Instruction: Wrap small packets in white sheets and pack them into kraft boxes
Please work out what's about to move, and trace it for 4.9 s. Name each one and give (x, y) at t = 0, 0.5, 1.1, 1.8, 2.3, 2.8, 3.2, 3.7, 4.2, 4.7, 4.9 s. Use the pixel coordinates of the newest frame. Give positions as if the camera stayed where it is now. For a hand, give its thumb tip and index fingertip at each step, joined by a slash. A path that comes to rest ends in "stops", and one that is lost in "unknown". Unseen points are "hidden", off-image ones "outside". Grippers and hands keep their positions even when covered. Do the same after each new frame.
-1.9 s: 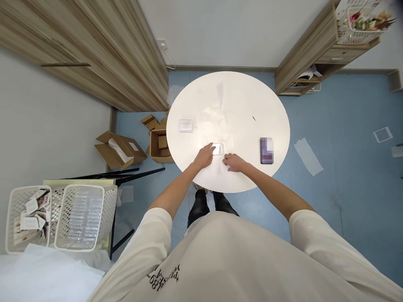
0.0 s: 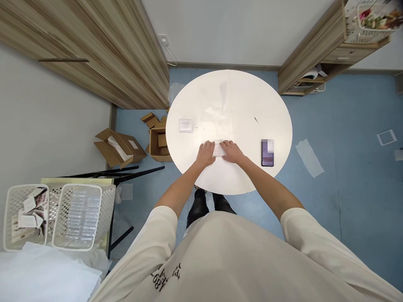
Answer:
white wrapping sheet: (218, 134) (220, 131) (226, 133) (219, 136) (219, 135) (219, 135) (218, 139) (216, 139) (215, 139) (209, 140) (208, 141)
left hand: (214, 157)/(216, 144) (215, 153)/(214, 150) (213, 157)/(220, 147) (215, 162)/(216, 154) (209, 150)/(210, 141) (212, 159)/(218, 149) (214, 163)/(221, 153) (216, 162)/(223, 154) (213, 159)/(220, 147) (201, 156)/(200, 147) (203, 156)/(197, 153)
right hand: (224, 157)/(220, 145) (221, 154)/(220, 151) (225, 153)/(225, 148) (224, 162)/(222, 153) (228, 148)/(227, 140) (225, 157)/(220, 147) (229, 155)/(232, 147) (226, 154)/(231, 152) (223, 155)/(223, 151) (220, 157)/(216, 150) (217, 157)/(216, 150)

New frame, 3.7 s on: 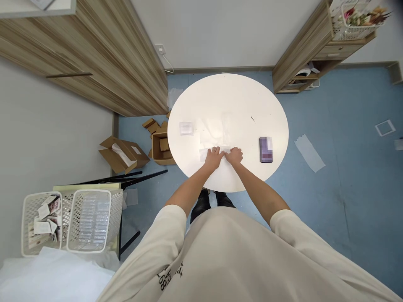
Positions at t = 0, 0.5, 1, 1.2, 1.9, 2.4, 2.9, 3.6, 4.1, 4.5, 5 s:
white wrapping sheet: (216, 139) (214, 139) (207, 142) (206, 142) (204, 140) (209, 138) (214, 137) (215, 139) (215, 141) (215, 143) (217, 148)
left hand: (217, 161)/(223, 153) (213, 158)/(219, 146) (202, 156)/(200, 148) (204, 156)/(199, 154) (206, 158)/(203, 156) (213, 155)/(212, 151) (211, 160)/(215, 149) (208, 163)/(215, 150) (210, 161)/(215, 154) (211, 156)/(212, 156) (211, 158)/(213, 150)
right hand: (226, 153)/(231, 151) (223, 154)/(223, 150) (220, 156)/(216, 150) (218, 157)/(216, 150) (209, 154)/(214, 148) (216, 159)/(215, 149) (220, 161)/(215, 150) (221, 159)/(214, 153) (219, 161)/(216, 156) (218, 155)/(217, 156) (218, 159)/(219, 151)

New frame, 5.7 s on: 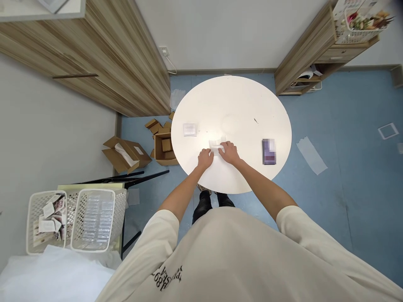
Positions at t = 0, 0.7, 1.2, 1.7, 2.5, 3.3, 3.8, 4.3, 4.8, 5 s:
white wrapping sheet: (216, 146) (215, 142) (205, 130) stops
left hand: (212, 153)/(212, 152) (212, 153)/(211, 143) (193, 143)/(195, 131) (192, 146)/(193, 136) (165, 202)/(157, 192) outside outside outside outside outside
right hand: (220, 150)/(220, 145) (219, 144)/(223, 140) (207, 130)/(210, 128) (208, 135)/(209, 131) (177, 182)/(175, 180) outside outside outside outside outside

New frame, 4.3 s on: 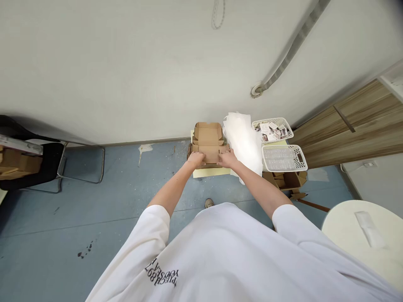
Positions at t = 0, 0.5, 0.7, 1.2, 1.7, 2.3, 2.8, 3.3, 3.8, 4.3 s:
kraft mailer box: (208, 143) (208, 140) (208, 136) (208, 136) (216, 136) (289, 156) outside outside (391, 272) (375, 266)
left hand: (204, 165)/(204, 160) (200, 159)/(204, 158) (200, 156)/(205, 154) (199, 155)/(205, 152) (205, 142)/(210, 142) (281, 161)/(278, 164) (395, 241)/(386, 240) outside (363, 265)/(365, 260) (354, 257)/(355, 260)
right hand: (217, 163)/(220, 159) (220, 159)/(220, 157) (221, 155)/(219, 154) (222, 150)/(215, 145) (227, 144)/(224, 135) (306, 173)/(301, 161) outside outside (370, 286)/(370, 282) (352, 272)/(358, 270)

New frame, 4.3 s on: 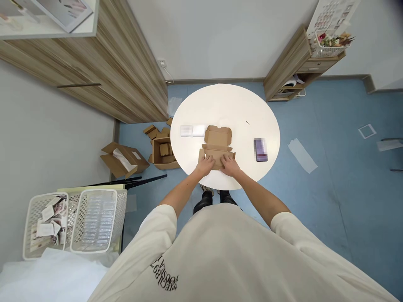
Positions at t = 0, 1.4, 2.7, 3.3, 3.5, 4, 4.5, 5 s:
left hand: (210, 166)/(213, 161) (210, 164)/(209, 156) (210, 163)/(209, 156) (210, 163)/(209, 155) (210, 163)/(208, 155) (209, 163)/(208, 157) (204, 159)/(204, 152) (202, 158)/(206, 152)
right hand: (220, 170)/(221, 159) (216, 150)/(219, 138) (219, 149)/(222, 140) (214, 143)/(219, 131) (214, 145)/(218, 136) (214, 163)/(216, 145) stops

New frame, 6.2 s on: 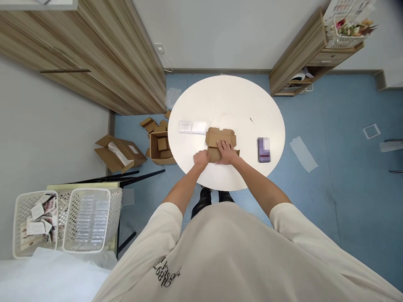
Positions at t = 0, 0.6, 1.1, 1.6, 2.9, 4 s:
left hand: (208, 154)/(207, 158) (211, 162)/(215, 148) (211, 163)/(215, 148) stops
right hand: (215, 164)/(218, 142) (216, 163)/(218, 144) (236, 162)/(236, 151) (235, 160)/(231, 151) (230, 156)/(232, 157) (200, 129)/(204, 122)

